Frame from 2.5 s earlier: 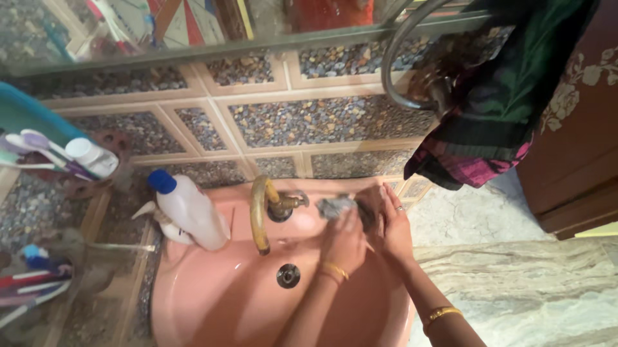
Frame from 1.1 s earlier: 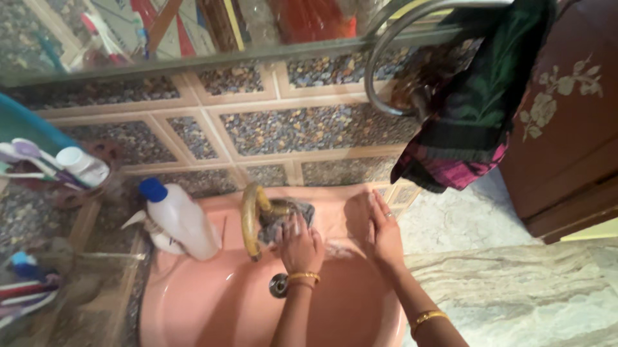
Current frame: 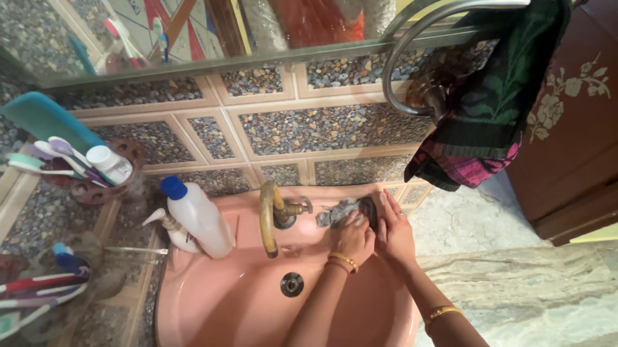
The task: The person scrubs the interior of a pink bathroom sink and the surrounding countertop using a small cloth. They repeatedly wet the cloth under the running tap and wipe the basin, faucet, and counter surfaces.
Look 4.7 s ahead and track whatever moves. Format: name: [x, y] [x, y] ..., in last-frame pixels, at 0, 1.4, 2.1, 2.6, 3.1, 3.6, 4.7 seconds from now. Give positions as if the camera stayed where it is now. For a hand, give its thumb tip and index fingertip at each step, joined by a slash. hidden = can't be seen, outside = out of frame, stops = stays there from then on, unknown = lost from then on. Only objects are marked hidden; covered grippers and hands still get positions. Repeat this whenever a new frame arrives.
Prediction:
small grey scrubbing cloth: [342, 213] [329, 228] [336, 226] [342, 207] [339, 211] [329, 219] [281, 180]
left hand: [371, 230]/[368, 223] [379, 266]/[365, 235] [353, 261]/[341, 228] [368, 241]/[359, 218] [367, 243]/[360, 224] [369, 243]/[349, 215] [267, 215]/[259, 204]
right hand: [384, 220]/[381, 192] [375, 219]/[370, 205] [377, 219]/[371, 204] [376, 219]/[370, 206] [377, 220]/[370, 206] [376, 224]/[370, 205] [282, 180]/[275, 175]

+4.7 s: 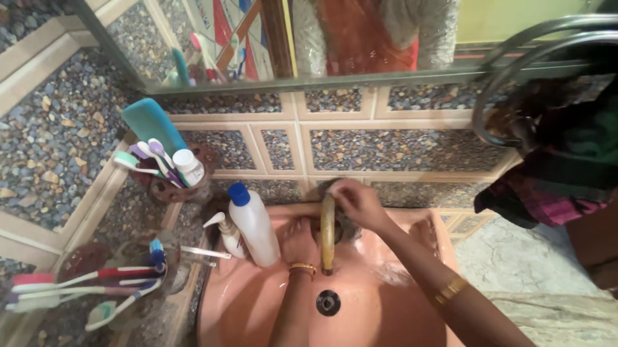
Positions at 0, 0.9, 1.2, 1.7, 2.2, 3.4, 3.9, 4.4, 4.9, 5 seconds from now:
small grey scrubbing cloth: [338, 198] [351, 215] [385, 215] [366, 219] [339, 208] [383, 214] [386, 251] [444, 239] [427, 225] [431, 235]
left hand: [314, 230]/[307, 218] [320, 232]/[307, 220] [322, 233]/[309, 221] [322, 232]/[308, 216] [322, 231]/[309, 217] [321, 230]/[307, 222] [356, 261]/[346, 252] [383, 246]/[384, 233] [389, 247]/[385, 234] [390, 247]/[385, 233]
right hand: [339, 198]/[332, 192] [355, 209]/[337, 211] [393, 209]/[373, 208] [380, 212]/[363, 199] [360, 211]/[338, 193] [399, 243]/[392, 225] [399, 266]/[402, 263] [440, 235]/[443, 230] [420, 247]/[425, 219] [421, 263]/[428, 233]

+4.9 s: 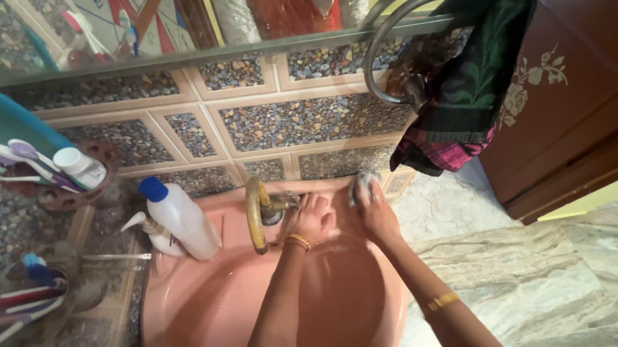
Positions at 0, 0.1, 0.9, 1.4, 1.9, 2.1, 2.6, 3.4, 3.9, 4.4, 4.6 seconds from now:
small grey scrubbing cloth: [364, 187] [368, 196] [366, 199] [363, 231] [327, 236] [296, 234] [246, 202] [261, 225] [329, 228] [353, 221] [359, 225]
left hand: [331, 216]/[325, 204] [332, 215]/[325, 203] [331, 215]/[324, 203] [348, 240]/[347, 230] [333, 266]/[326, 249] [298, 263]/[284, 247] [273, 289]/[262, 282] [284, 275]/[269, 263] [302, 230]/[304, 225] [327, 215]/[330, 216] [330, 211]/[335, 209]
right hand: [361, 209]/[361, 182] [363, 224]/[365, 195] [351, 226]/[357, 203] [356, 229]/[355, 224] [326, 213]/[320, 226] [292, 214]/[286, 228] [233, 207]/[231, 207] [261, 238]/[261, 230] [343, 228]/[336, 223] [372, 212]/[365, 210] [386, 218]/[376, 211]

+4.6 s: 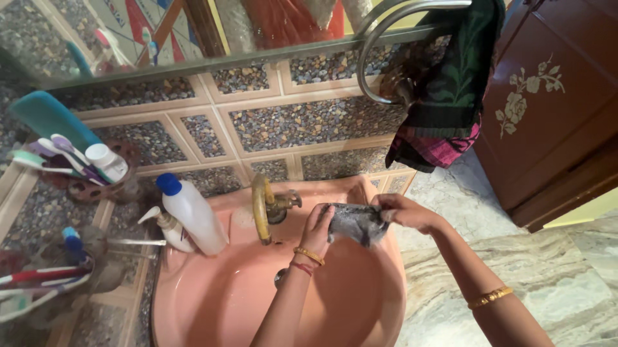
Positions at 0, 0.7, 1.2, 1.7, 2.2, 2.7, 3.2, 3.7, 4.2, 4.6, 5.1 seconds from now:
small grey scrubbing cloth: [357, 223] [365, 223] [378, 215] [389, 208] [362, 220] [364, 216] [366, 212] [384, 223] [379, 265] [377, 267] [374, 227]
left hand: [330, 210]/[334, 209] [362, 221]/[351, 211] [362, 226]/[355, 204] [377, 235]/[359, 213] [355, 221]/[345, 213] [335, 220]/[329, 204] stops
right hand: [382, 216]/[373, 210] [390, 207]/[383, 203] [390, 197]/[385, 199] [393, 186]/[388, 186] [371, 212]/[377, 199] [358, 220]/[379, 204] [358, 222]/[373, 206] [372, 212]/[367, 206] [372, 271]/[390, 250] [382, 277]/[385, 241] [365, 231]/[369, 204]

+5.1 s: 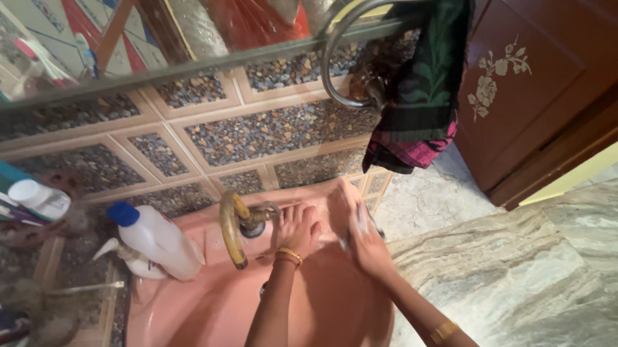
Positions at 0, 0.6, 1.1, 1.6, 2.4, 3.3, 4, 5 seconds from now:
small grey scrubbing cloth: [359, 231] [362, 226] [358, 211] [352, 202] [353, 209] [374, 252] [319, 235] [330, 202]
left hand: [319, 226]/[313, 210] [317, 225]/[314, 210] [318, 224]/[314, 208] [318, 224]/[313, 209] [316, 224]/[310, 210] [317, 229]/[312, 209] [298, 229]/[298, 222] [332, 208]/[331, 194]
right hand: [351, 236]/[353, 207] [345, 229]/[357, 204] [343, 221]/[350, 193] [337, 212]/[347, 189] [339, 219]/[339, 195] [347, 260]/[363, 232] [343, 229]/[347, 212] [346, 219]/[353, 196]

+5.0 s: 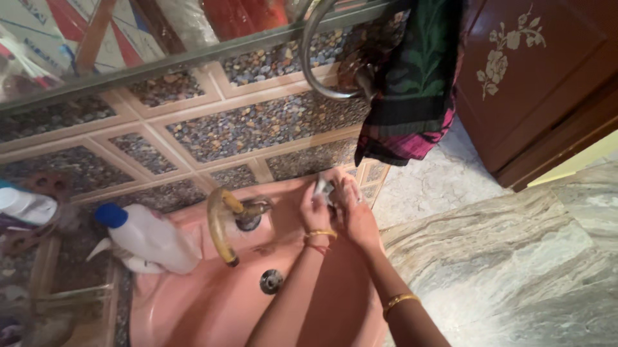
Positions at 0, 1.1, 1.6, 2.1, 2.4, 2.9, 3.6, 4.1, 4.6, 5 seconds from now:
small grey scrubbing cloth: [325, 191] [310, 207] [321, 213] [330, 210] [266, 212] [264, 214] [281, 189] [262, 197] [262, 214] [297, 213]
left hand: [327, 197]/[326, 182] [327, 235]/[326, 223] [337, 242]/[332, 226] [351, 242]/[341, 222] [304, 225]/[293, 217] [301, 231]/[288, 224] [319, 173]/[287, 177] [301, 172]/[271, 179] [298, 226]/[279, 222] [321, 243]/[311, 231]
right hand: [341, 208]/[347, 185] [342, 204]/[350, 176] [342, 201]/[352, 175] [345, 201]/[346, 174] [345, 200]/[354, 174] stops

